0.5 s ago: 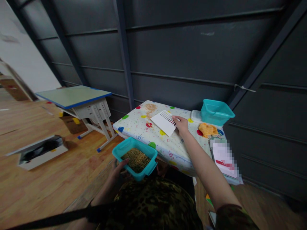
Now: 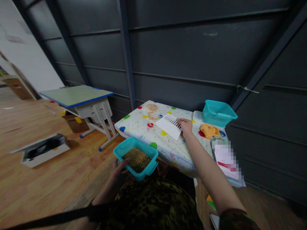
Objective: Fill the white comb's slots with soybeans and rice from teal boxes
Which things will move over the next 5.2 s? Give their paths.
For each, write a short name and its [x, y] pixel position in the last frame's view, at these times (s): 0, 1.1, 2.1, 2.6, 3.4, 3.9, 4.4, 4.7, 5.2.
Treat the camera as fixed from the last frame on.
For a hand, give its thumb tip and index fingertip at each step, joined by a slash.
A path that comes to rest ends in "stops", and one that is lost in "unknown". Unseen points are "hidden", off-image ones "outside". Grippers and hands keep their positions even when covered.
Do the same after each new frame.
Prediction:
white slotted comb card: [170, 126] [166, 128] [169, 125] [166, 127] [165, 128] [161, 133] [156, 136] [164, 123] [162, 123]
right hand: [177, 119]/[176, 120] [172, 120]/[173, 122] [175, 117]/[177, 120] [171, 118]/[173, 121] [170, 119]/[172, 122] [166, 124]/[168, 126] [161, 128]/[164, 128] [170, 116]/[173, 120] [166, 117]/[169, 120]

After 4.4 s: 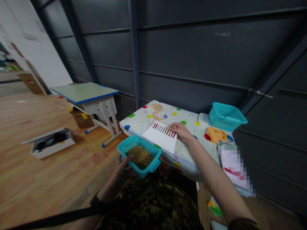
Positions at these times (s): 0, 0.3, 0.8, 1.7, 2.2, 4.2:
white slotted comb card: [161, 136] [169, 124] [166, 124] [162, 123] stops
right hand: [166, 128]/[169, 128] [175, 117]/[178, 122] [171, 118]/[175, 121] [166, 115]/[170, 117] stops

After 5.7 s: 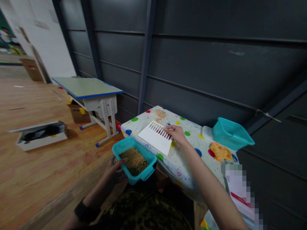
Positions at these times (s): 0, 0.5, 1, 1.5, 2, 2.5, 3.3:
white slotted comb card: [156, 137] [182, 126] [185, 123] [175, 125] [167, 125] [164, 127] [163, 128]
teal box of soybeans: hidden [134, 161] [135, 168] [139, 179] stops
right hand: [162, 128]/[165, 130] [189, 122]/[190, 124] [189, 126]/[190, 123] [179, 127]/[179, 126] [172, 128]/[171, 127] [170, 128]/[168, 128] [169, 129]/[167, 129]

